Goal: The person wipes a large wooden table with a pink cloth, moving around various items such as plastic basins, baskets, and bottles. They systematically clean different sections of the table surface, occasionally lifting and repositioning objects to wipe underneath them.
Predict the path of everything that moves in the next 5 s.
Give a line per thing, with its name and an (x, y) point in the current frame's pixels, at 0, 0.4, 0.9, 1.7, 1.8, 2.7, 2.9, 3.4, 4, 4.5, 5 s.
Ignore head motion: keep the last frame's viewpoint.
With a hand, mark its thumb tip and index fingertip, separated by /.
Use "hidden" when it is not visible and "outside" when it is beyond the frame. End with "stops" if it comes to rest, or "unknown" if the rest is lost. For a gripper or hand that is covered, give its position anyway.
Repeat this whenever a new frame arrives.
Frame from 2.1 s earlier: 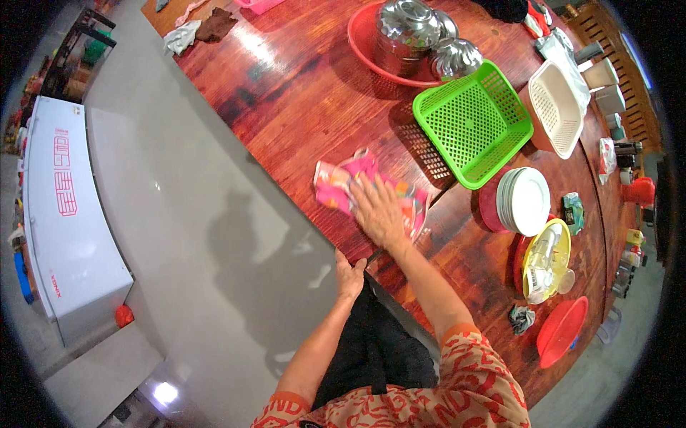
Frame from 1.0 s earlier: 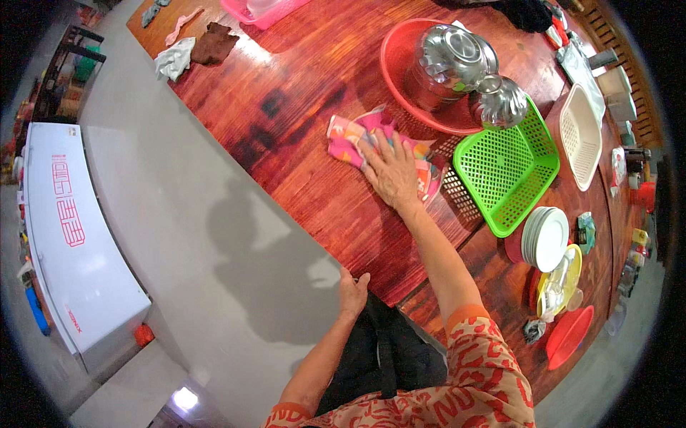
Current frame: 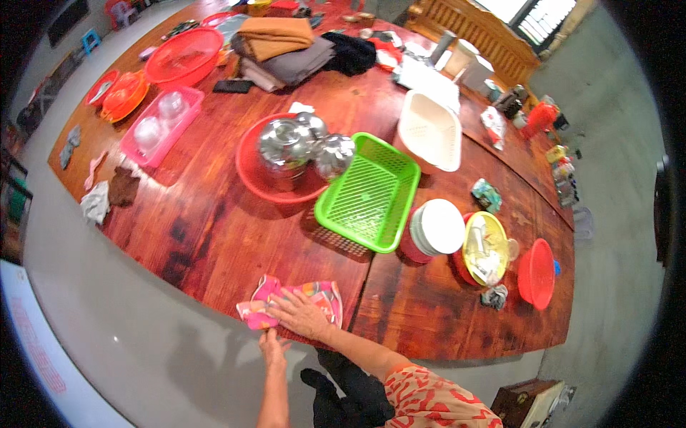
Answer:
pink patterned cloth: (290, 305) (265, 256) (271, 277) (258, 256) (251, 241) (271, 304) (276, 302) (236, 240) (223, 248) (240, 273) (201, 214)
left hand: (275, 324)/(275, 322) (282, 329)/(281, 329) (285, 324)/(285, 325) (271, 317)/(266, 319) (268, 316)/(263, 318) (256, 330)/(240, 323) (243, 329)/(225, 316) (232, 302)/(211, 284) (233, 306)/(209, 281) (234, 312)/(213, 289) (231, 314)/(211, 289)
right hand: (284, 321)/(271, 306) (258, 269)/(247, 252) (267, 293)/(252, 280) (253, 272)/(240, 258) (247, 257)/(234, 242) (268, 318)/(253, 305) (273, 314)/(258, 300) (232, 254)/(221, 238) (218, 263)/(206, 247) (234, 289)/(219, 275) (196, 228)/(186, 215)

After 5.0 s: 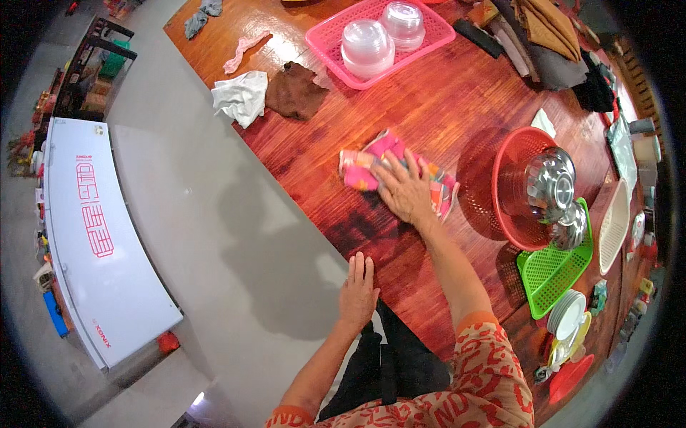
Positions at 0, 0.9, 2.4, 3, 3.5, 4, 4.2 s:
pink patterned cloth: (397, 173) (377, 252) (373, 230) (360, 192) (387, 203) (374, 202) (388, 206)
white rag: (240, 97) (240, 97) (240, 97) (240, 97) (255, 78) (269, 60) (271, 42)
brown rag: (296, 91) (296, 91) (296, 91) (296, 91) (305, 91) (297, 77) (288, 66)
small pale pink rag: (245, 50) (245, 50) (245, 50) (245, 50) (245, 50) (245, 50) (270, 21)
left hand: (377, 290)/(370, 260) (351, 304)/(351, 289) (348, 221)/(341, 201) (270, 139)/(255, 122) (290, 102)/(274, 81) (276, 82)/(275, 65) (271, 66)/(272, 43)
right hand: (381, 185)/(377, 166) (367, 263)/(353, 249) (350, 238)/(347, 226) (341, 196)/(332, 174) (371, 200)/(375, 177) (364, 194)/(377, 175) (379, 200)/(387, 179)

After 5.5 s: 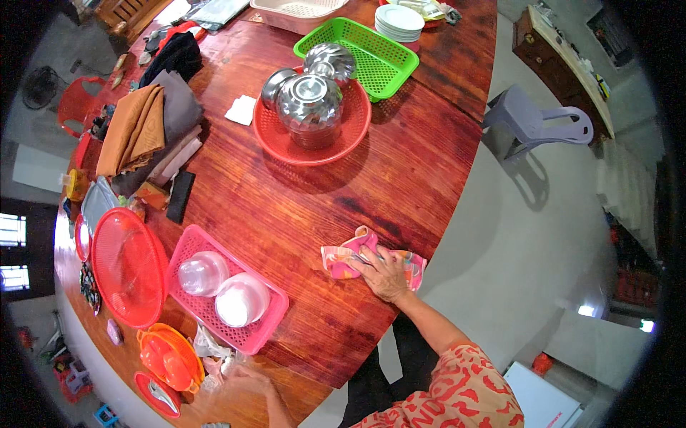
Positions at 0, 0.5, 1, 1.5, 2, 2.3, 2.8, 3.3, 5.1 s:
pink patterned cloth: (372, 261) (390, 204) (342, 220) (342, 301) (366, 219) (358, 262) (344, 305) (349, 227) (420, 205)
left hand: (240, 363)/(231, 366) (311, 358)/(288, 358) (340, 349)/(312, 345) (349, 349)/(315, 340) (349, 352)/(317, 338) (344, 356)/(316, 338) (329, 356)/(311, 336) (331, 353)/(314, 331) (352, 356)/(321, 354)
right hand: (366, 268)/(354, 256) (383, 210)/(373, 194) (338, 230)/(321, 218) (342, 311)/(324, 311) (361, 223)/(348, 206) (354, 268)/(341, 253) (345, 312)/(328, 308) (346, 231)/(331, 217) (412, 209)/(409, 189)

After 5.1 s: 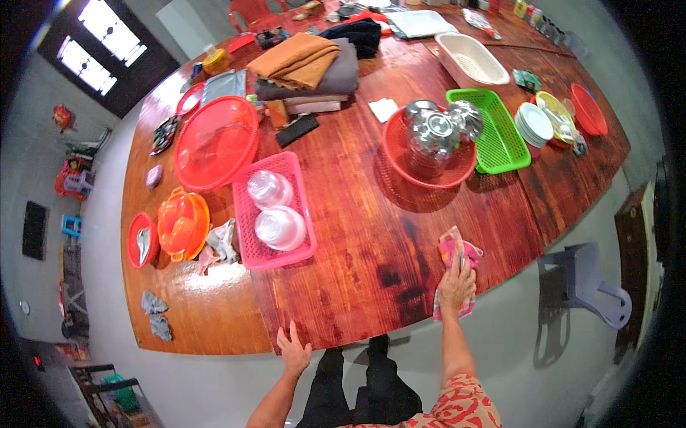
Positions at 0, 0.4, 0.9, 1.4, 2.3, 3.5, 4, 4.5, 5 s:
pink patterned cloth: (457, 272) (407, 282) (298, 306) (254, 287) (257, 289) (206, 285) (202, 304) (252, 340) (220, 329)
left hand: (309, 345)/(290, 322) (312, 348)/(298, 325) (279, 347)/(273, 326) (263, 344)/(253, 321) (276, 361)/(253, 344) (245, 361)/(221, 341) (242, 358)/(217, 339) (242, 364)/(225, 355) (218, 361)/(202, 348)
right hand: (449, 271)/(458, 254) (396, 286)/(398, 267) (292, 310)/(282, 297) (251, 293)/(239, 282) (260, 296)/(243, 289) (207, 293)/(195, 283) (208, 314)/(193, 309) (258, 352)/(242, 351) (222, 342)/(211, 340)

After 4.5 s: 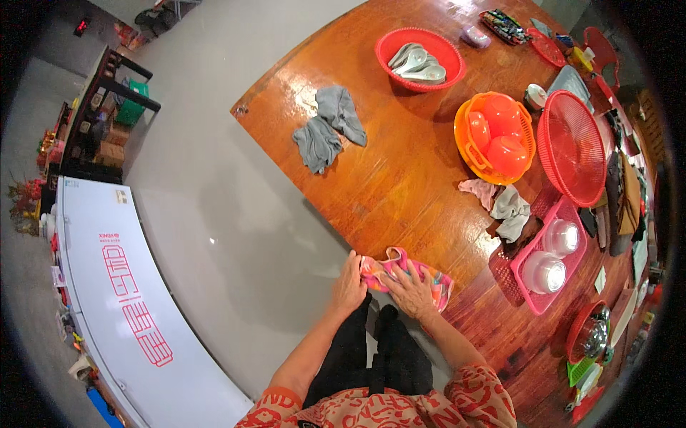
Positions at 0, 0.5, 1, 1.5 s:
pink patterned cloth: (405, 278) (385, 228) (404, 197) (433, 222)
bunch of gray rags: (328, 128) (328, 128) (333, 126) (345, 139)
left hand: (362, 279)/(358, 255) (336, 245)/(336, 215) (319, 180)/(337, 135) (345, 162)/(350, 144)
right hand: (393, 289)/(383, 275) (369, 238)/(360, 221) (388, 202)/(389, 181) (415, 222)/(424, 204)

